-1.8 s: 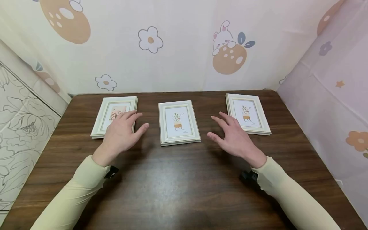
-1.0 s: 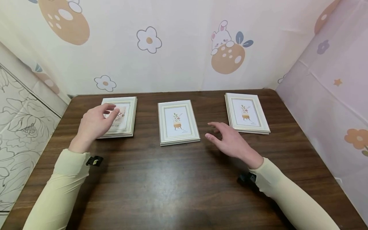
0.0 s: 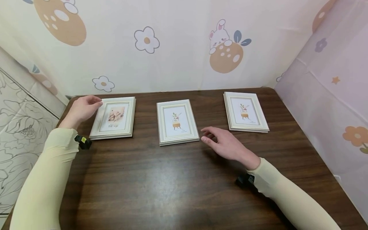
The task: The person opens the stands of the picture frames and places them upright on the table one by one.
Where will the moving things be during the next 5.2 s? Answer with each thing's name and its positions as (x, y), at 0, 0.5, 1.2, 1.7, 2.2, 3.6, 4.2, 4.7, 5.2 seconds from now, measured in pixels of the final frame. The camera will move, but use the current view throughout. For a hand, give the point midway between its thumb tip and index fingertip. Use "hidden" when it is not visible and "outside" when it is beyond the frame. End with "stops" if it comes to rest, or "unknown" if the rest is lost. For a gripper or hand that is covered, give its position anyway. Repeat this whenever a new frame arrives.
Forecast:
white picture frame with pink bouquet photo: (114, 117) (114, 117) (114, 117) (114, 117) (115, 118) (114, 112) (115, 113) (117, 115) (122, 119)
left hand: (105, 101) (101, 101) (106, 97) (111, 101) (109, 103) (99, 91) (92, 90) (91, 91) unknown
right hand: (207, 135) (205, 139) (204, 142) (205, 140) (217, 129) (222, 129) (214, 142) (210, 146) (213, 137)

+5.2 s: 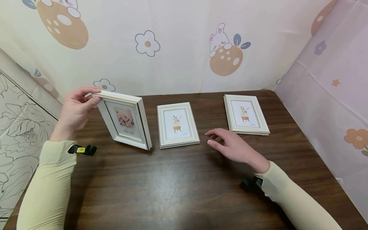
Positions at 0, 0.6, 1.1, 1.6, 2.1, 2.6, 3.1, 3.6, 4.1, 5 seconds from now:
white picture frame with pink bouquet photo: (122, 120) (128, 125) (127, 130) (130, 130) (134, 130) stops
right hand: (213, 139) (218, 130) (209, 143) (200, 155) (185, 150) (174, 136) (163, 135) (158, 136) (157, 134) (159, 133)

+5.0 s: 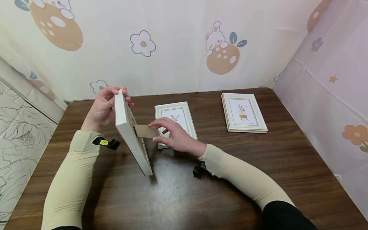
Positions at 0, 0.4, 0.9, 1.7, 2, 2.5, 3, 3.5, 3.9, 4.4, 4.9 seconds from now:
white picture frame with pink bouquet photo: (132, 132) (133, 132) (133, 133) (134, 135) (134, 134) (136, 134) (133, 135) (130, 132) (129, 127) (126, 120) (121, 113)
left hand: (122, 96) (123, 97) (125, 99) (128, 100) (127, 100) (127, 101) (122, 101) (116, 101) (112, 100) (102, 96) (96, 94)
right hand: (156, 134) (159, 133) (162, 133) (167, 130) (167, 129) (167, 130) (176, 126) (188, 134) (190, 143) (194, 141) (201, 134)

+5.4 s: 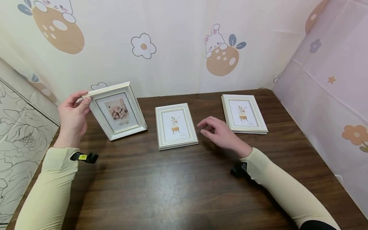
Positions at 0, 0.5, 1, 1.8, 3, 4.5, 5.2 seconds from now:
left hand: (93, 94) (92, 94) (90, 95) (85, 90) (160, 105) (167, 112) (166, 109)
right hand: (205, 129) (206, 128) (207, 126) (207, 127) (207, 129) (200, 144) (201, 146)

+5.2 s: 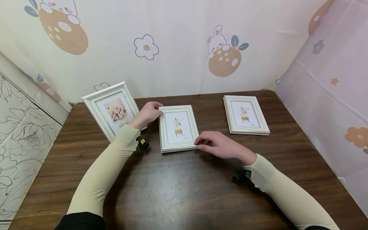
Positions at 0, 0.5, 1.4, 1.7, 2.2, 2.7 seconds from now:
white picture frame with potted plant print: (178, 128) (179, 126) (179, 125) (177, 123) (174, 122) (173, 121)
left hand: (168, 109) (168, 104) (167, 100) (166, 99) (163, 97) (160, 95)
right hand: (203, 146) (205, 141) (210, 133) (212, 133) (214, 132) (215, 131)

